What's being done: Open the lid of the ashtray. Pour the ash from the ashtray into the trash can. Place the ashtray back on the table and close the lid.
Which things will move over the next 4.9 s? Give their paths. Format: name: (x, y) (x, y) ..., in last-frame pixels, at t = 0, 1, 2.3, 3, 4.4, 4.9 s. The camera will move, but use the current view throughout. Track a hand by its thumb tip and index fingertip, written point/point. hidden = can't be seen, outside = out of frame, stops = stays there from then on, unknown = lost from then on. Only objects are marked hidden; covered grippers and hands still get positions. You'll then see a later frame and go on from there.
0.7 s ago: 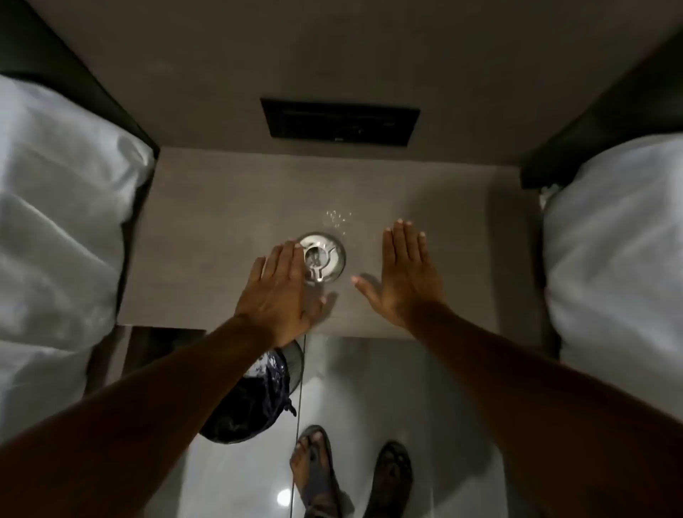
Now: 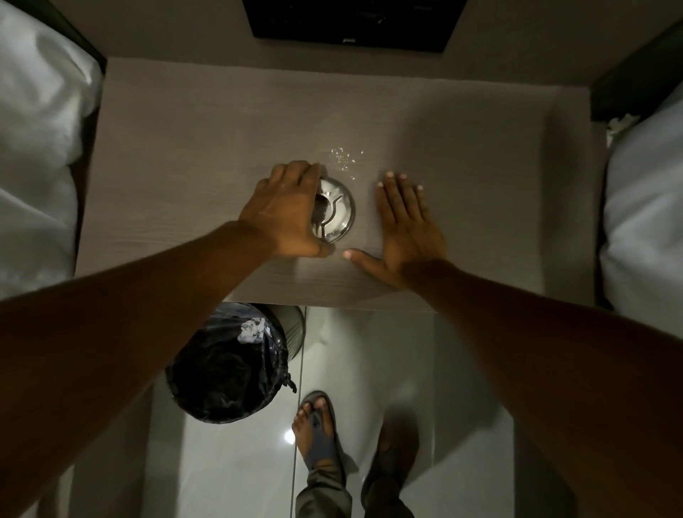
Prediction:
metal ashtray lid with center hole: (322, 209) (249, 185) stops
round metal ashtray bowl: hidden (318, 211) (260, 313) (246, 344) (233, 343) (239, 343)
left hand: (331, 253)/(320, 170) (265, 227)/(244, 156) (236, 361)/(247, 354) (214, 364)/(223, 350) (197, 360)/(207, 347) (204, 364)/(218, 350)
right hand: (345, 248)/(386, 185) (347, 248)/(385, 185) (350, 245)/(385, 182) (349, 244)/(387, 179) (203, 410)/(214, 332) (205, 428)/(211, 347)

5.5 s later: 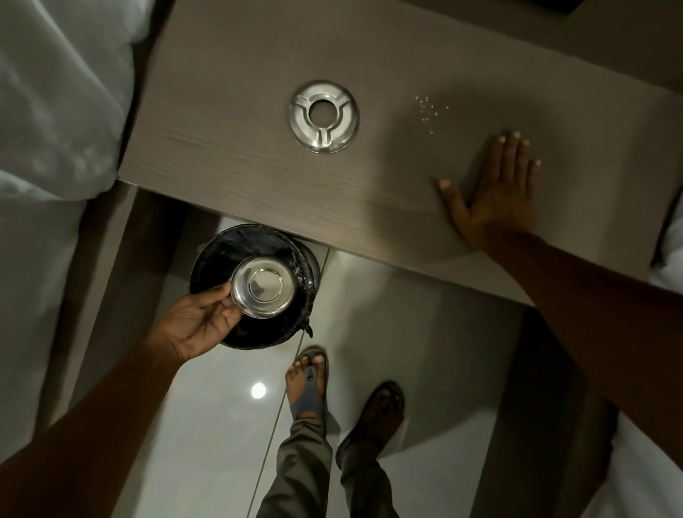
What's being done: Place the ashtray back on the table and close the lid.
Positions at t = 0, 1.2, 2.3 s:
metal ashtray lid with center hole: (323, 115) (323, 111) (427, 153)
round metal ashtray bowl: (263, 287) (412, 152) hidden
left hand: (233, 289)/(247, 273) (343, 157)/(327, 69) (437, 200)/(433, 113)

